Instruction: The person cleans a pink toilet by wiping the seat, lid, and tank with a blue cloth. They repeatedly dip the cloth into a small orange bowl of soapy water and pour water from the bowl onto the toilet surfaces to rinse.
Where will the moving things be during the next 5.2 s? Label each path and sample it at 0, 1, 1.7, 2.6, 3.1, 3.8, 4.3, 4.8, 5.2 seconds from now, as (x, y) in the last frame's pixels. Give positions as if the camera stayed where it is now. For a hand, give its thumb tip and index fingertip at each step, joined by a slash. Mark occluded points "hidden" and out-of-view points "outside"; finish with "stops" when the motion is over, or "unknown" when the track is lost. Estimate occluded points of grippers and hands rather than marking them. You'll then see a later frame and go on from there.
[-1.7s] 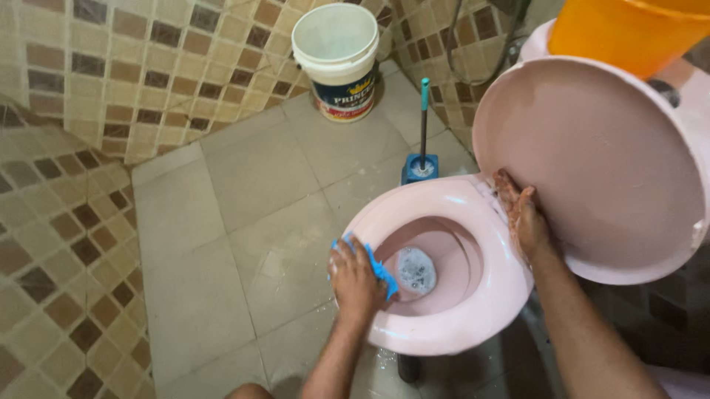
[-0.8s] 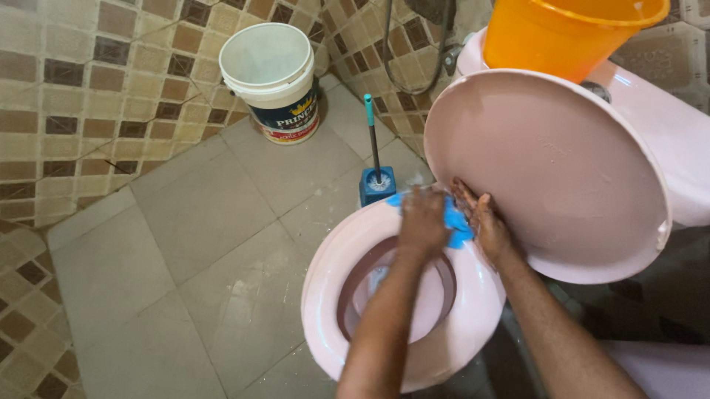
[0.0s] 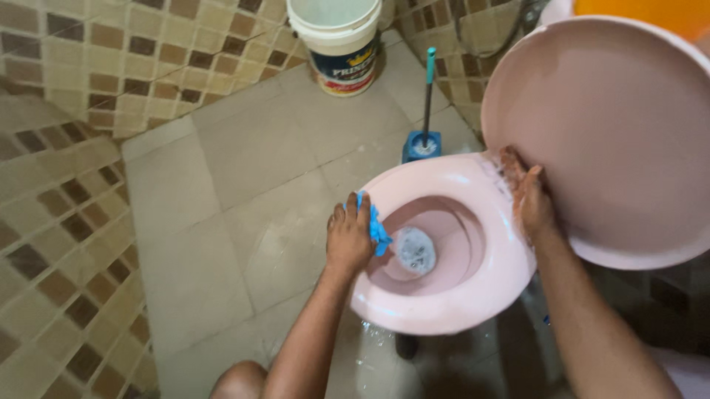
blue cleaning cloth: (374, 227) (381, 289) (394, 277) (384, 279) (420, 280) (382, 220) (331, 258) (416, 245) (350, 231)
pink toilet lid: (605, 141) (591, 132) (568, 136) (546, 131) (523, 145) (471, 205) (437, 221) stops
left hand: (370, 230)/(363, 191) (397, 295)/(384, 262) (402, 284)/(390, 254) (388, 293)/(388, 265) (411, 275)/(411, 264) (380, 223)/(372, 194) (326, 260)/(313, 235) (396, 265)/(360, 204) (284, 213)/(304, 185)
right hand: (542, 168)/(507, 153) (567, 186)/(534, 175) (572, 201)/(538, 178) (583, 203)/(540, 179) (569, 200)/(529, 178) (486, 256)/(487, 244) (368, 311)/(362, 295) (404, 246)/(409, 221) (344, 260)/(338, 230)

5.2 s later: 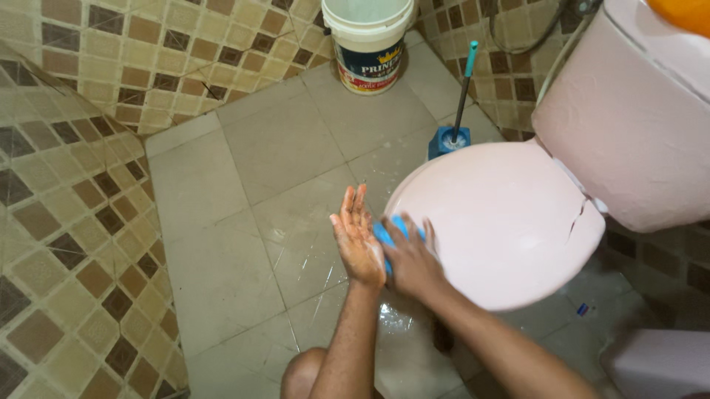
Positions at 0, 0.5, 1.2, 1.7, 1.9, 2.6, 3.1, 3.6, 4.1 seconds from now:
blue cleaning cloth: (390, 234) (468, 245) (451, 151) (413, 176) (493, 144) (543, 215) (443, 299) (463, 290) (374, 216)
left hand: (332, 215)/(350, 187) (342, 207)/(364, 181) (343, 210)/(366, 186) (345, 204)/(367, 178) (345, 203)/(368, 177) (432, 217)/(450, 197) (431, 225)/(449, 205) (358, 218)/(386, 193) (308, 218)/(339, 188)
right hand: (385, 264)/(378, 232) (442, 262)/(453, 225) (441, 152)/(454, 153) (406, 177)/(417, 168) (481, 141)/(493, 134) (513, 233)/(522, 205) (423, 333)/(419, 305) (458, 318)/(434, 306) (361, 256)/(359, 238)

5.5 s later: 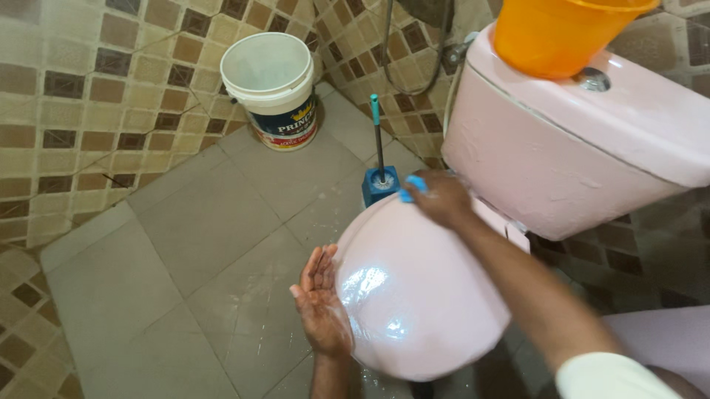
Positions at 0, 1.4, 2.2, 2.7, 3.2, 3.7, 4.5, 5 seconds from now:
blue cleaning cloth: (413, 187) (399, 284) (407, 289) (502, 248) (606, 169) outside (653, 44) (575, 11)
orange plastic bowl: (560, 31) (560, 31) (560, 31) (560, 31) (560, 31) (560, 31) outside (483, 5)
left hand: (292, 287)/(319, 250) (343, 278)/(364, 242) (337, 275)/(359, 238) (352, 224)/(378, 192) outside unknown
right hand: (408, 186)/(416, 177) (386, 326)/(381, 289) (396, 333)/(393, 293) (483, 271)/(482, 242) (628, 141)/(604, 137) outside (629, 10)/(609, 21) (572, 27)/(573, 3)

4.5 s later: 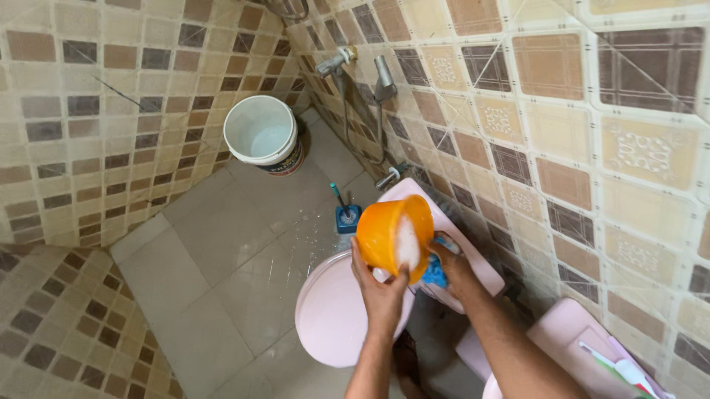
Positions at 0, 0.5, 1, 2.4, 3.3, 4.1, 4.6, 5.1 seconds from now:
blue cleaning cloth: (437, 266) (422, 217) (415, 190) (412, 222) (445, 252) (412, 249) (411, 181) (463, 266)
orange plastic bowl: (396, 236) (357, 230) (332, 239) (340, 240) (345, 237) (339, 238) (334, 242) (340, 243)
left hand: (409, 267)/(353, 238) (349, 257)/(320, 245) (330, 261)/(310, 245) (335, 262)/(315, 242) (341, 260)/(320, 239) (338, 260)/(318, 239) (333, 263)/(311, 241) (341, 265)/(322, 242)
right hand: (431, 244)/(429, 237) (416, 230)/(424, 209) (408, 212)/(409, 193) (415, 227)/(407, 215) (447, 262)/(453, 245) (404, 272)/(391, 258) (409, 194)/(412, 179) (448, 274)/(469, 256)

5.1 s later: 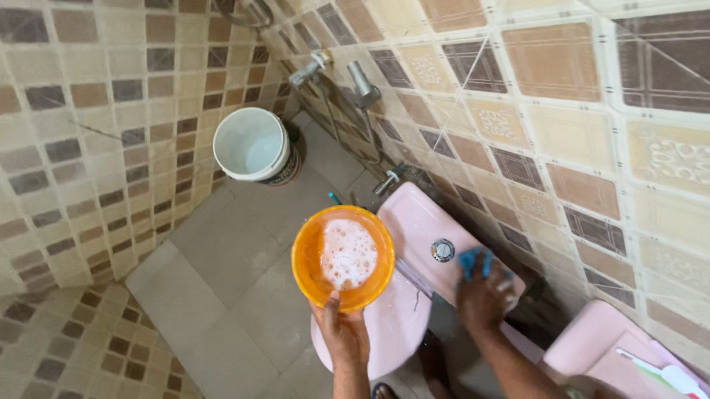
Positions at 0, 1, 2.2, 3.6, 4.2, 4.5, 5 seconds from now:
blue cleaning cloth: (477, 263) (506, 269) (463, 268) (403, 224) (415, 271) (422, 267) (412, 266)
orange plastic bowl: (343, 258) (399, 258) (401, 253) (317, 269) (307, 272) (305, 273) (291, 287)
left hand: (336, 294)/(314, 270) (375, 289)/(360, 264) (419, 289)/(347, 266) (318, 300)/(304, 282) (311, 304)/(298, 284) (310, 304)/(295, 285) (295, 317)/(283, 295)
right hand: (463, 274)/(482, 250) (457, 271)/(474, 245) (446, 291)/(457, 253) (393, 245)/(390, 220) (410, 299)/(398, 270) (423, 293)/(403, 267) (420, 280)/(405, 262)

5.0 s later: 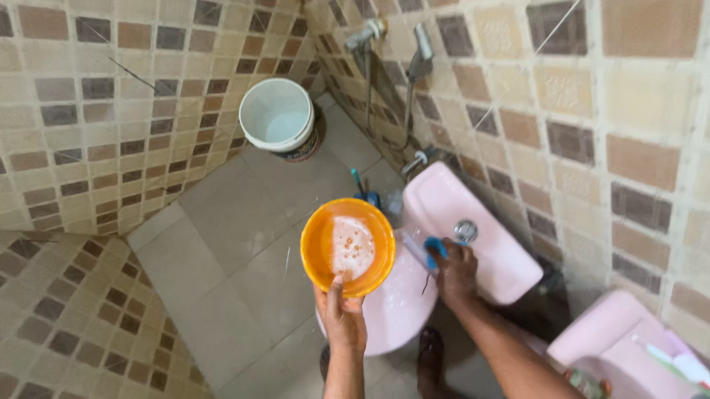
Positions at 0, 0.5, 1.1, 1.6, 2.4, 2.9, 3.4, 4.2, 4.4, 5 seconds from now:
blue cleaning cloth: (436, 250) (398, 284) (393, 288) (407, 279) (357, 264) (323, 221) (332, 277) (350, 277) (380, 306) (355, 285)
orange plastic bowl: (347, 247) (297, 254) (333, 274) (376, 235) (293, 144) (254, 108) (259, 146) hidden hidden hidden
left hand: (338, 279)/(324, 258) (288, 281)/(285, 254) (335, 317)/(298, 250) (361, 270)/(332, 210) (273, 153)/(284, 147) (247, 131)/(264, 145) (317, 223)/(342, 228) (340, 256)/(361, 260) (341, 262)/(361, 266) (341, 272)/(362, 275)
right hand: (442, 265)/(429, 246) (401, 279)/(406, 268) (393, 275)/(402, 266) (411, 258)/(411, 254) (358, 261)/(378, 268) (331, 225)/(338, 221) (324, 269)/(342, 268) (343, 272)/(359, 274) (374, 297)/(387, 302) (349, 277)/(367, 280)

